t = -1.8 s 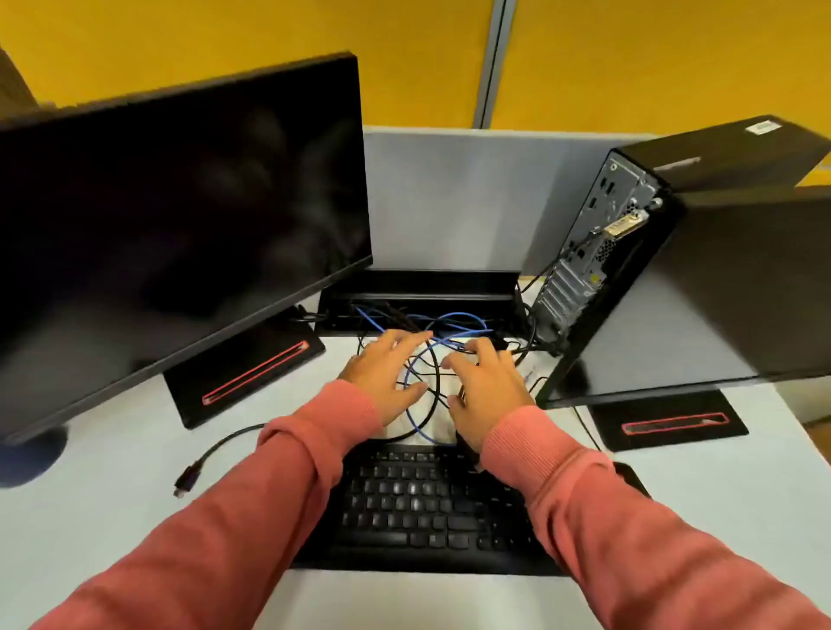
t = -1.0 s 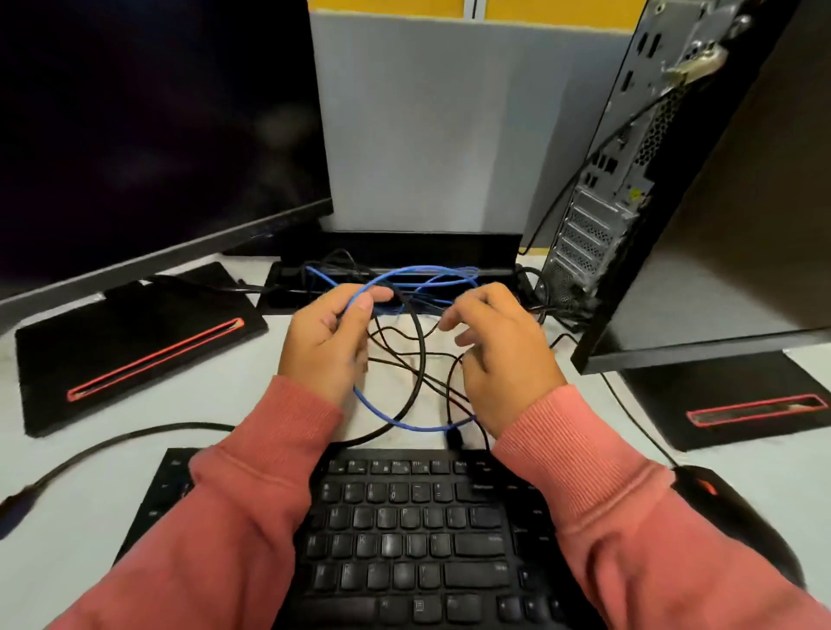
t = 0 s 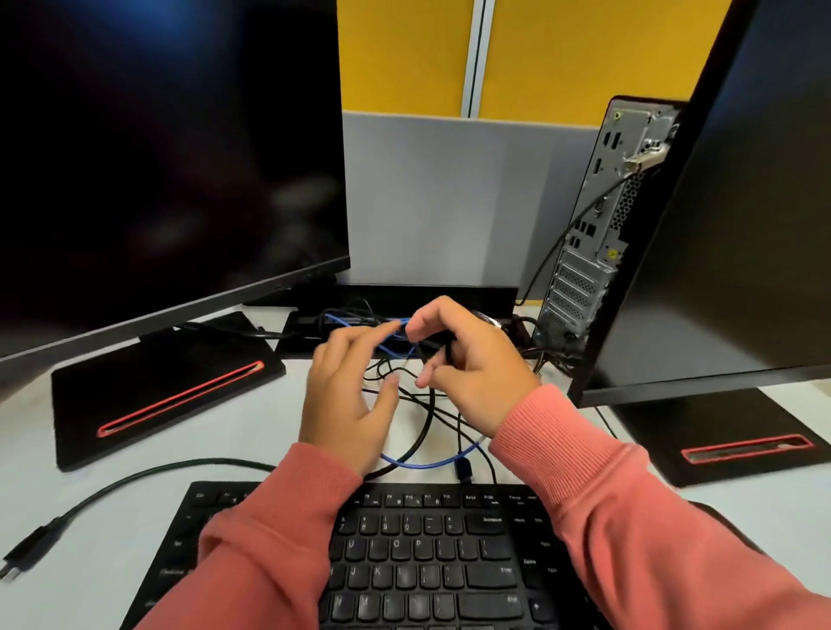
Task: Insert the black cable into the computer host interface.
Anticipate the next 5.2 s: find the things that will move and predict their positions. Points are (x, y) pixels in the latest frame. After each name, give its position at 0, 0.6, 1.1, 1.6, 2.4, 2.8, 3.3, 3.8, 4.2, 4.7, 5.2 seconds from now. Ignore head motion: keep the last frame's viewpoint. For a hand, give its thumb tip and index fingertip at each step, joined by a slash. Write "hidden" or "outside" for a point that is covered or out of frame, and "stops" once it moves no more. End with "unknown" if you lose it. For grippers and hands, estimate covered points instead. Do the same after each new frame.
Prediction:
blue network cable: (396, 331) (442, 329) stops
black monitor: (727, 240) outside outside outside (777, 336) stops
black DisplayPort cable: hidden hidden (540, 466) (543, 375) (470, 247) (424, 252) (496, 305) (514, 415) stops
black power cord: hidden hidden hidden hidden (506, 367) (525, 357) (556, 355) (540, 294) (466, 197) (510, 273) (528, 290)
left hand: (393, 375)/(395, 322) (485, 332)/(489, 343) (501, 407)/(507, 403) (503, 359)/(517, 362) (450, 262)/(466, 269) (405, 264)/(417, 225) (482, 314)/(505, 225) (507, 319)/(523, 314) (471, 233)/(470, 252) (488, 294)/(512, 283) (502, 311)/(523, 309)
right hand: (439, 372)/(410, 336) (549, 374)/(564, 362) (647, 415)/(660, 409) (655, 413)/(696, 435) (526, 354)/(521, 345) (560, 348)/(545, 341) (549, 365)/(560, 341) (536, 309)/(549, 273) (498, 351)/(494, 331) (496, 361)/(491, 366) (499, 370)/(494, 378)

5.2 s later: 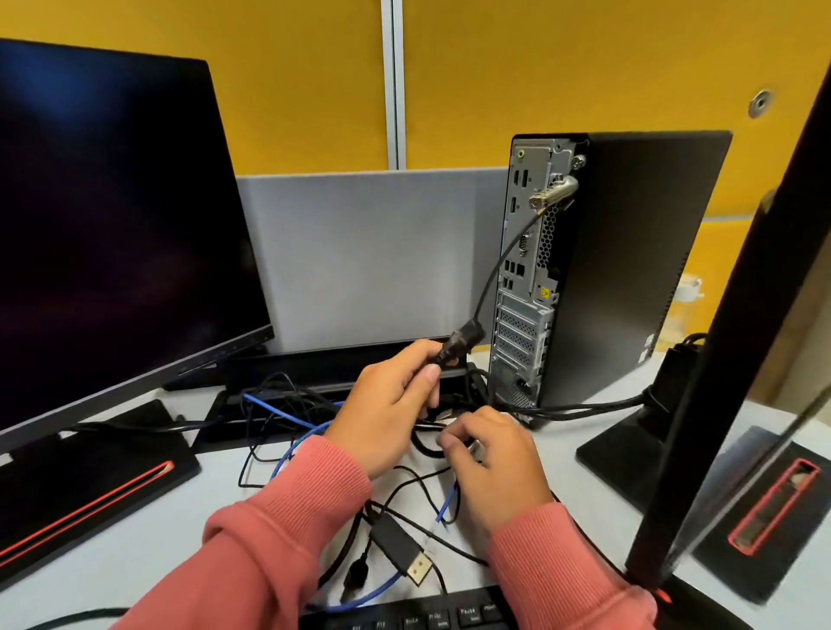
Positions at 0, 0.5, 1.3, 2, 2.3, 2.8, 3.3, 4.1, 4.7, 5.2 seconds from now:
black power cord: (460, 343) (495, 392) (503, 387) (505, 387) (505, 387) (507, 387) (506, 385) (503, 381) (508, 380) (502, 387)
left hand: (433, 370)/(456, 365) (489, 384)/(481, 392) (502, 383)/(489, 396) (499, 388)/(496, 409) (501, 389)/(491, 414) (513, 391)/(497, 392) (499, 402)/(493, 410) (507, 386)/(490, 403) (513, 386)/(493, 402) (505, 396)/(498, 399)
right hand: (443, 437)/(438, 449) (502, 427)/(505, 396) (531, 434)/(559, 367) (529, 445)/(563, 365) (521, 442)/(559, 371) (527, 444)/(563, 364) (517, 397)/(574, 355) (523, 417)/(569, 361) (517, 435)/(563, 366) (524, 441)/(568, 367)

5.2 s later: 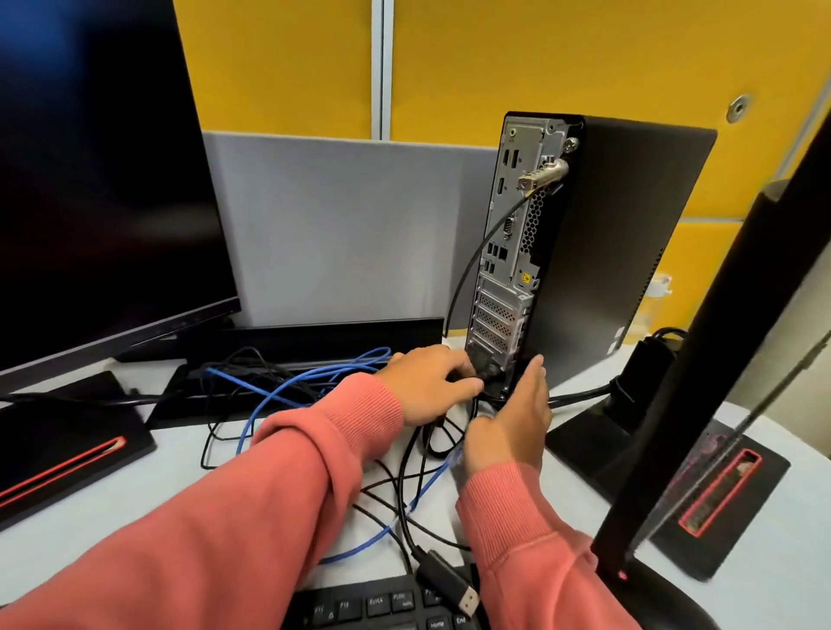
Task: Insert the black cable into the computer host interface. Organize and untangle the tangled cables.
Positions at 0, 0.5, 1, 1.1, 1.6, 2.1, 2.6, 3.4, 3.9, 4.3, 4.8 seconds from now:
blue network cable: (292, 382) (292, 382) (292, 382) (292, 382) (292, 382) (227, 387) (220, 438) stops
black power cord: (479, 370) (464, 408) stops
thin black keyboard USB cable: (383, 522) (383, 522) (383, 522) (383, 522) (383, 522) (339, 506) (367, 504) (443, 342) (418, 380) (346, 517) (160, 493)
left hand: (480, 380)/(473, 383) (345, 524)/(365, 483) (289, 554)/(322, 515) (286, 551)/(318, 506) (238, 519)/(255, 480) (230, 515)/(248, 488) (364, 552)/(362, 519) (385, 469)/(364, 458) (326, 482)/(326, 453) (271, 453)/(259, 403) (137, 364)/(130, 295)
right hand: (496, 425)/(543, 354) (434, 424)/(468, 364) (425, 503)/(418, 501) (441, 481)/(432, 496) (335, 493)/(356, 493) (366, 503)/(373, 498) (382, 518)/(344, 488) (466, 366)/(452, 355) (443, 406)/(433, 410) (415, 413)/(371, 370) (360, 482)/(338, 496)

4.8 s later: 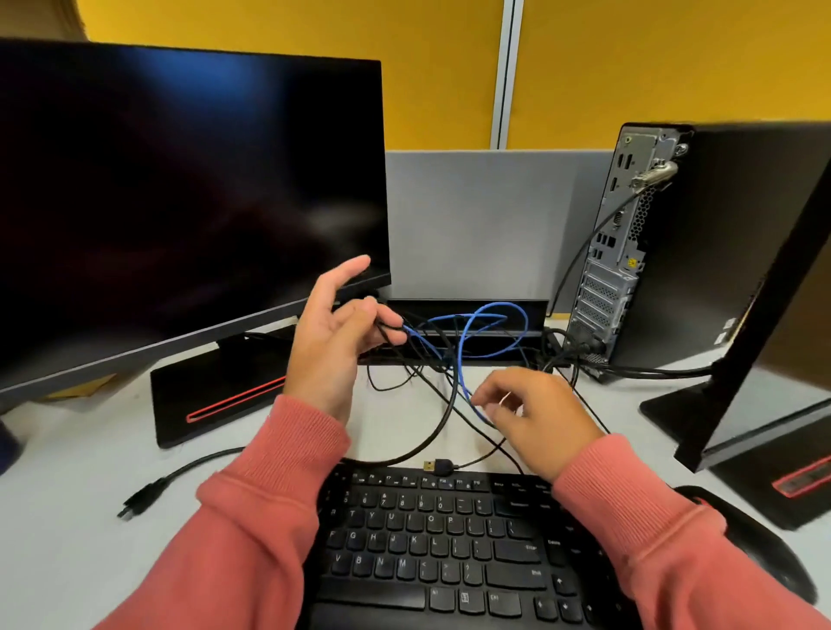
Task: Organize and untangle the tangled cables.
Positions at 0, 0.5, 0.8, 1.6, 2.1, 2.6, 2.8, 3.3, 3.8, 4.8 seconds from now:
thin black keyboard USB cable: (415, 357) (473, 355) (451, 264) (468, 288) (478, 210) (442, 354) (424, 339) (432, 325) (477, 215) (444, 329)
left hand: (371, 303)/(371, 261) (471, 376)/(475, 300) (402, 285)/(425, 281) (366, 317)/(395, 300) (387, 353)/(401, 360) (366, 330)/(383, 338) (384, 337)/(398, 343) (392, 348)/(408, 352) (398, 349)/(416, 354) (335, 280)/(359, 273)
right hand: (490, 405)/(476, 410) (442, 330)/(443, 343) (461, 275)/(440, 290) (507, 327)/(498, 338) (528, 183)/(513, 186) (500, 313)/(497, 310) (410, 292)/(437, 309) (416, 265)/(408, 285) (469, 147)/(471, 162) (517, 332)/(516, 336)

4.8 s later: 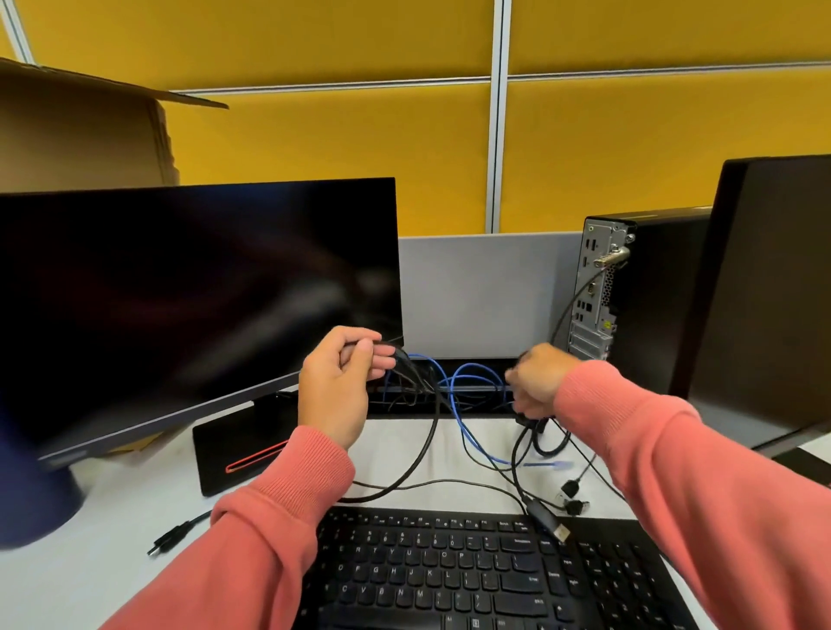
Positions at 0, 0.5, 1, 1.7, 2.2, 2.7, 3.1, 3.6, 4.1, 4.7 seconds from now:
thin black keyboard USB cable: (448, 383) (452, 396) (435, 469) (451, 302) (474, 234) (444, 312) (450, 292) (453, 299) (453, 271) (438, 290)
left hand: (361, 345)/(380, 340) (426, 370)/(443, 383) (418, 396)/(427, 400) (417, 355)/(430, 349) (384, 335)/(396, 358) (394, 302)/(403, 323) (442, 323)/(433, 355) (437, 298)/(442, 319) (393, 321)/(404, 349) (419, 317)/(422, 343)
right hand: (511, 385)/(511, 388) (438, 389)/(439, 400) (447, 479)/(433, 482) (458, 314)/(432, 315) (513, 239)/(488, 226) (515, 337)/(526, 264) (451, 298)/(454, 312) (460, 292)/(458, 208) (490, 231)/(484, 257) (457, 264)/(457, 290)

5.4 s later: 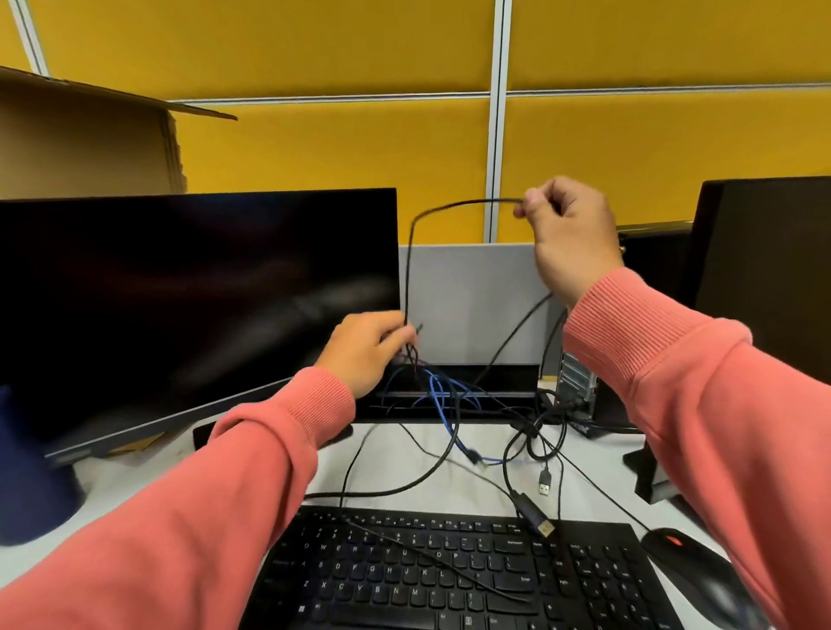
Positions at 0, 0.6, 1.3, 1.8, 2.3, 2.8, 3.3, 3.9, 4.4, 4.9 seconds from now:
thin black keyboard USB cable: (441, 208) (451, 298) (454, 227) (433, 271) (457, 471) (487, 506) (549, 487) (483, 379) (481, 281) (424, 279)
left hand: (410, 330)/(408, 347) (445, 298)/(443, 312) (393, 317)/(409, 337) (331, 366)/(335, 389) (407, 532)/(384, 505) (430, 480)/(405, 484) (436, 520)/(424, 514) (396, 357)/(388, 358) (451, 332)/(448, 332) (443, 273)/(459, 303)
right hand: (532, 190)/(516, 211) (455, 311)/(437, 259) (520, 188)/(503, 207) (523, 272)/(517, 306) (485, 456)/(489, 450) (504, 428)/(502, 442) (557, 353)/(545, 350) (557, 373)/(544, 369) (509, 353)/(508, 332) (480, 264)/(486, 257)

